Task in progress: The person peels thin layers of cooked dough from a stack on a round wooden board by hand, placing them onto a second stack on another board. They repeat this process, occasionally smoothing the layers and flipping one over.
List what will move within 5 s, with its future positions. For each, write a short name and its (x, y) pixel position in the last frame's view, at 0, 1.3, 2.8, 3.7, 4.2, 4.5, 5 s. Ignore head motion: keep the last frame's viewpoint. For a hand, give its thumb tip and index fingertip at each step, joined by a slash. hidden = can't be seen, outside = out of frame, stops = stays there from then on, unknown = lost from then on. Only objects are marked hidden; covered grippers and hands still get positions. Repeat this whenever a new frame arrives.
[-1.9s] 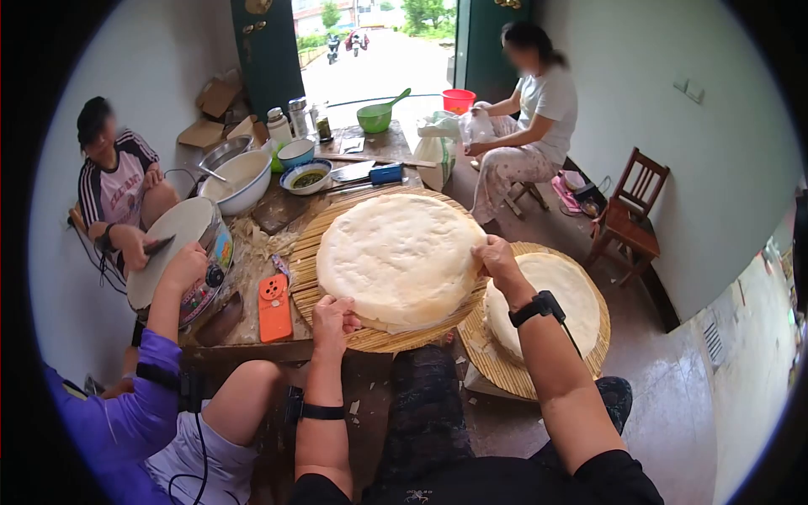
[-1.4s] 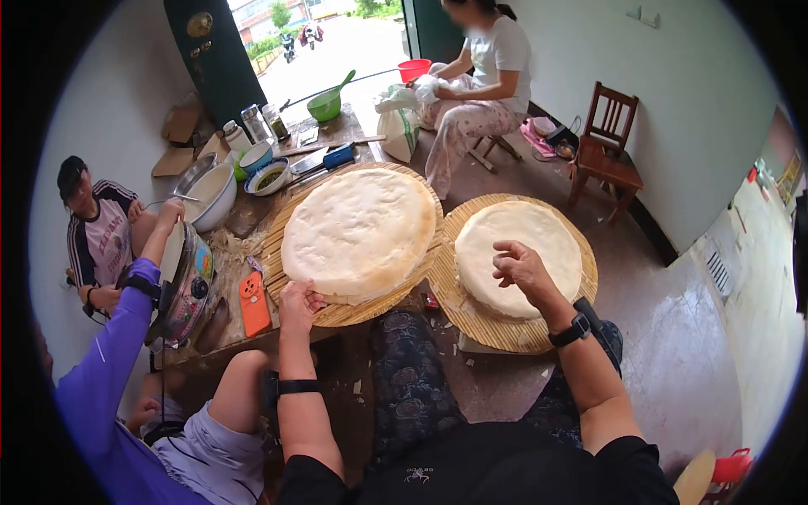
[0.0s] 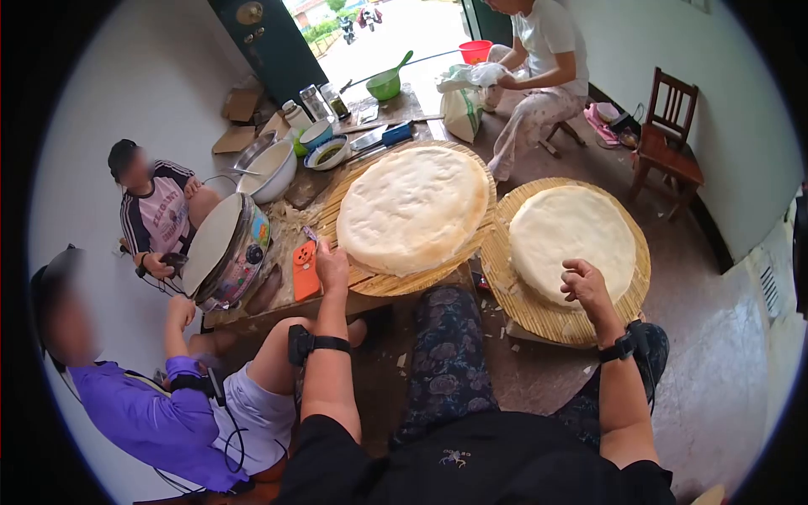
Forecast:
left hand: (343, 248)/(339, 247) (352, 241)/(343, 235) (534, 232)/(530, 216) (556, 246)/(553, 230) (561, 254)/(560, 238) stops
right hand: (565, 274)/(563, 265) (577, 279)/(575, 272) (554, 169)/(559, 143) (618, 264)/(619, 259) (620, 263)/(623, 258) stops

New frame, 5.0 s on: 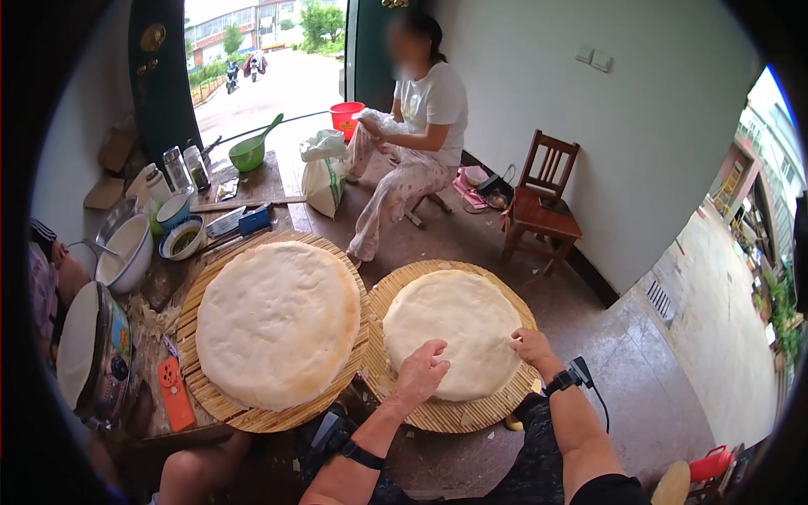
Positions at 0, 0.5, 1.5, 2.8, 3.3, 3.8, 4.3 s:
thin round dough sheet: (453, 332) (453, 332) (454, 333) (456, 331) (462, 330) (472, 332) (464, 339)
left hand: (447, 364)/(442, 343) (438, 360)/(433, 340) (397, 362)/(402, 351) (417, 343)/(413, 332) (434, 340)/(426, 330) (438, 345)/(429, 335) (438, 356)/(427, 344)
right hand: (513, 344)/(515, 337) (522, 341)/(523, 335) (522, 338)/(520, 336) (525, 337)/(525, 338) (527, 333)/(527, 341) (541, 331)/(540, 331) (432, 318)/(427, 310)

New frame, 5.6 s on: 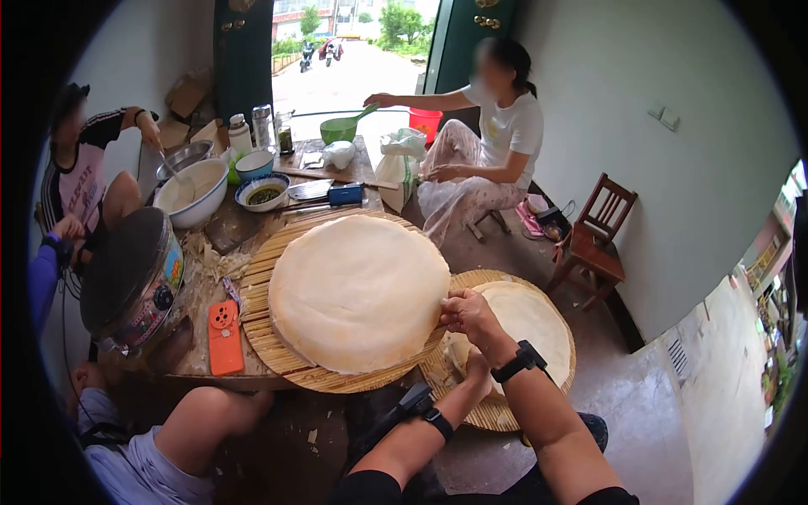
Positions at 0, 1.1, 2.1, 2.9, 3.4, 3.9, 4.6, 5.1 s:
thin round dough sheet: (520, 331) (523, 342) (436, 272) (356, 293) (356, 293) (362, 295) (371, 294) (371, 294)
thin round dough sheet: (360, 293) (310, 287) (310, 287) hidden hidden hidden hidden hidden
left hand: (487, 341)/(491, 341) (503, 349)/(499, 339) (375, 309)/(367, 288) (282, 315)/(268, 302) (283, 315)/(263, 306) (285, 313)/(267, 304) (302, 317)/(281, 301) (416, 356)/(406, 321)
right hand: (445, 298)/(446, 295) (586, 357)/(581, 361) (538, 287)/(532, 276) (440, 282)/(437, 276) (442, 288)/(444, 273) (468, 338)/(464, 327) (502, 378)/(498, 368) (510, 381)/(506, 370)

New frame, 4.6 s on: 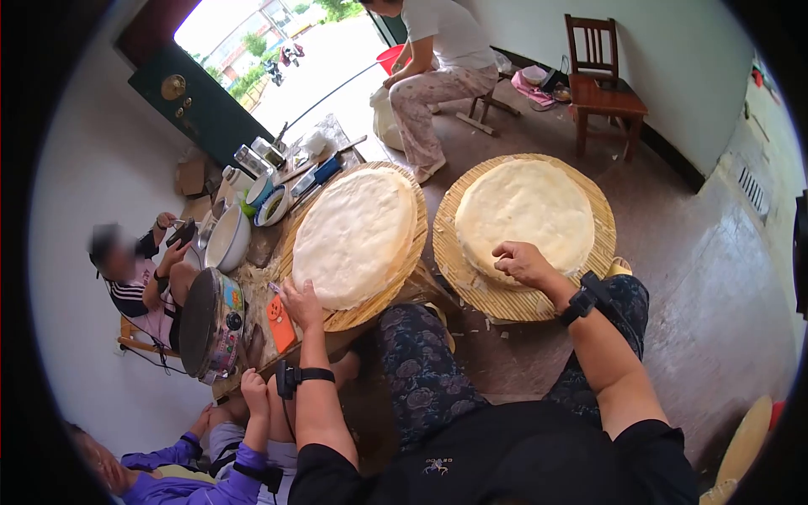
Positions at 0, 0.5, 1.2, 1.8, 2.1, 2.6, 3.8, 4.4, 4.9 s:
left hand: (312, 280)/(295, 277) (402, 272)/(377, 246) (405, 269)/(380, 246) (476, 277)/(469, 248) (496, 275)/(495, 250) (498, 266)/(493, 243) (486, 285)/(485, 275) (476, 263)/(479, 253) (475, 263)/(476, 256)
right hand: (498, 264)/(496, 255) (507, 265)/(503, 255) (506, 269)/(503, 258) (510, 271)/(508, 262) (517, 275)/(514, 265) (516, 276)/(513, 267) (556, 253)/(556, 247) (591, 237)/(588, 235) (591, 235)/(589, 234)

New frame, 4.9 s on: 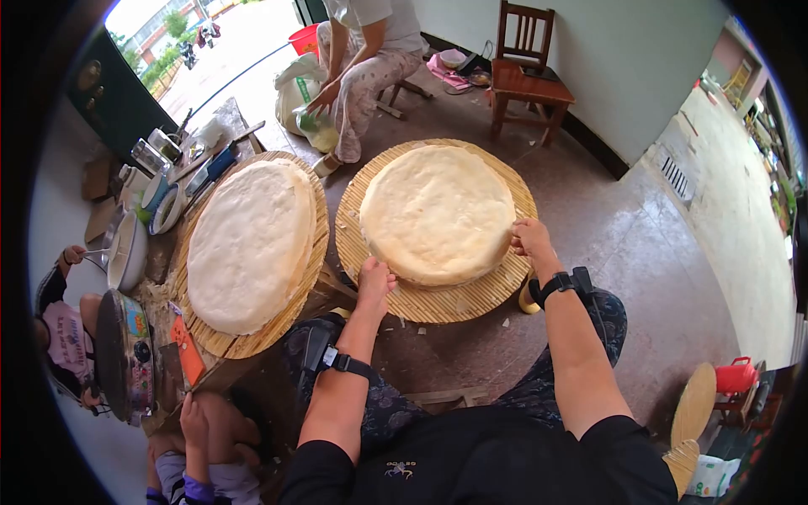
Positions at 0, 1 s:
left hand: (387, 264)/(387, 255) (392, 241)/(388, 231)

